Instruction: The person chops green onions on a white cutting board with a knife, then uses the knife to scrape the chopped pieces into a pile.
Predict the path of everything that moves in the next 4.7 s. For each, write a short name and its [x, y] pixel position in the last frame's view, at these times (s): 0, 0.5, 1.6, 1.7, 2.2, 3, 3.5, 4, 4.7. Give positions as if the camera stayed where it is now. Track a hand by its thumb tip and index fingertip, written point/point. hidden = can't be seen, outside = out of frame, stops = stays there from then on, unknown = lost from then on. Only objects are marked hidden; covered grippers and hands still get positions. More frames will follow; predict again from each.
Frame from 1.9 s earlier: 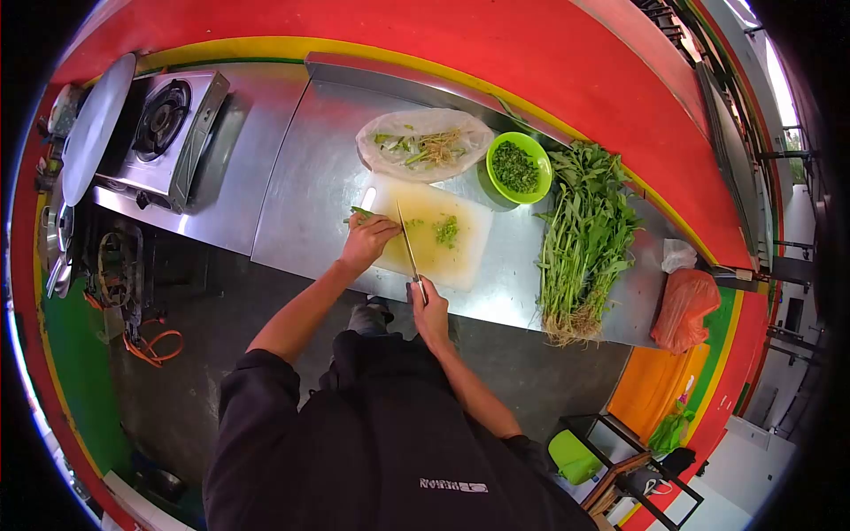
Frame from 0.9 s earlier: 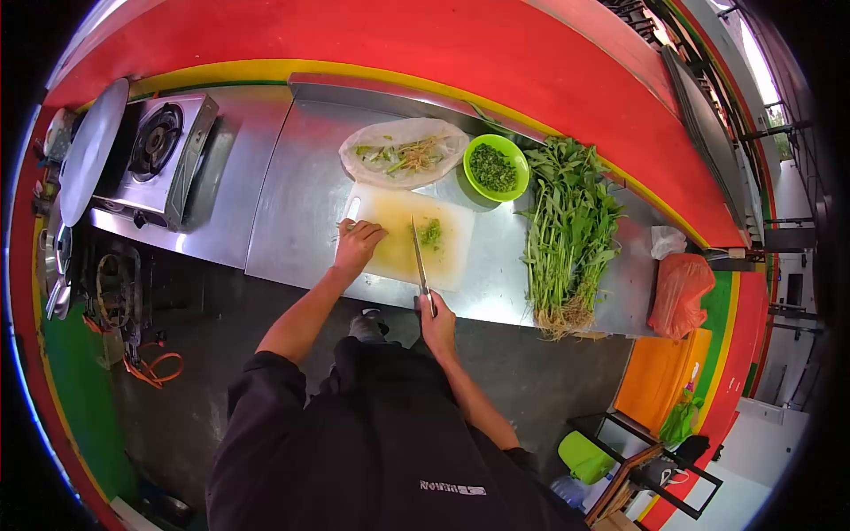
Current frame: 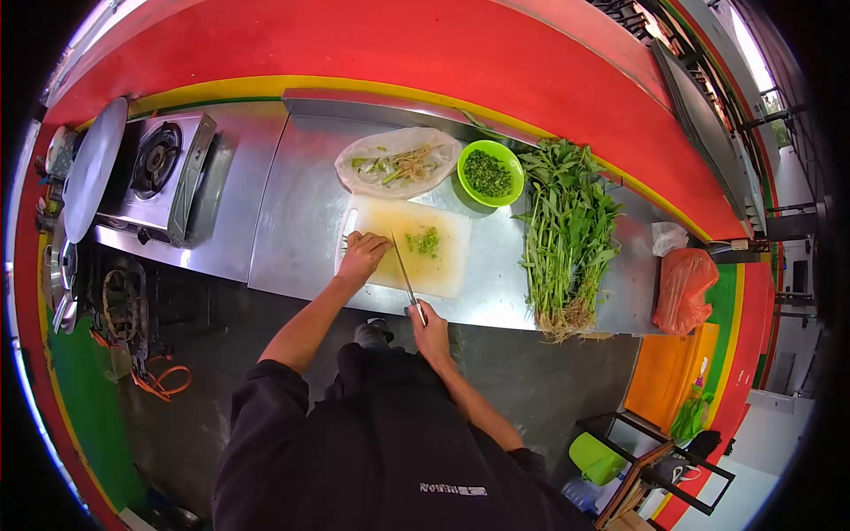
right hand: [412, 303]/[416, 297] [406, 298]/[410, 292] [403, 294]/[406, 289] [402, 290]/[405, 285] [401, 293]/[404, 287] [401, 291]/[404, 284] [404, 292]/[408, 286] [409, 296]/[412, 293] [400, 292]/[403, 286]

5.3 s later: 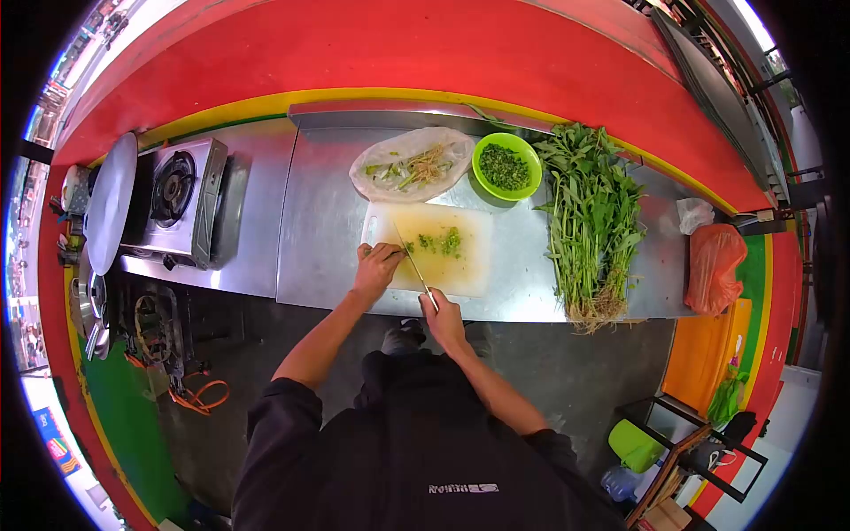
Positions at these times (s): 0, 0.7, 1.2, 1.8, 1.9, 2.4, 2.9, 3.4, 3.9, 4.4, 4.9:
right hand: [423, 293]/[426, 287] [422, 294]/[426, 288] [422, 296]/[426, 292] [422, 295]/[427, 290] [422, 293]/[426, 288] [435, 291]/[438, 290] [430, 303]/[433, 301] [428, 306]/[433, 302] stops

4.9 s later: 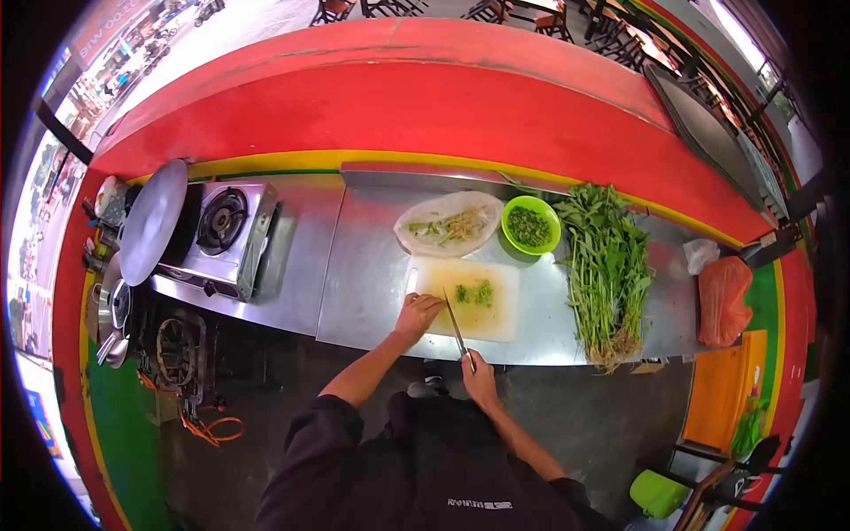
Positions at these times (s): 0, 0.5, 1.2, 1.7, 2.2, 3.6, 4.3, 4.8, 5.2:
kitchen knife: [457, 329] [455, 330] [456, 328] [454, 323] [451, 319] stops
right hand: [466, 353]/[468, 348] [465, 353]/[466, 346] [462, 349]/[464, 343] [461, 345]/[463, 340] [457, 340]/[458, 335] stops

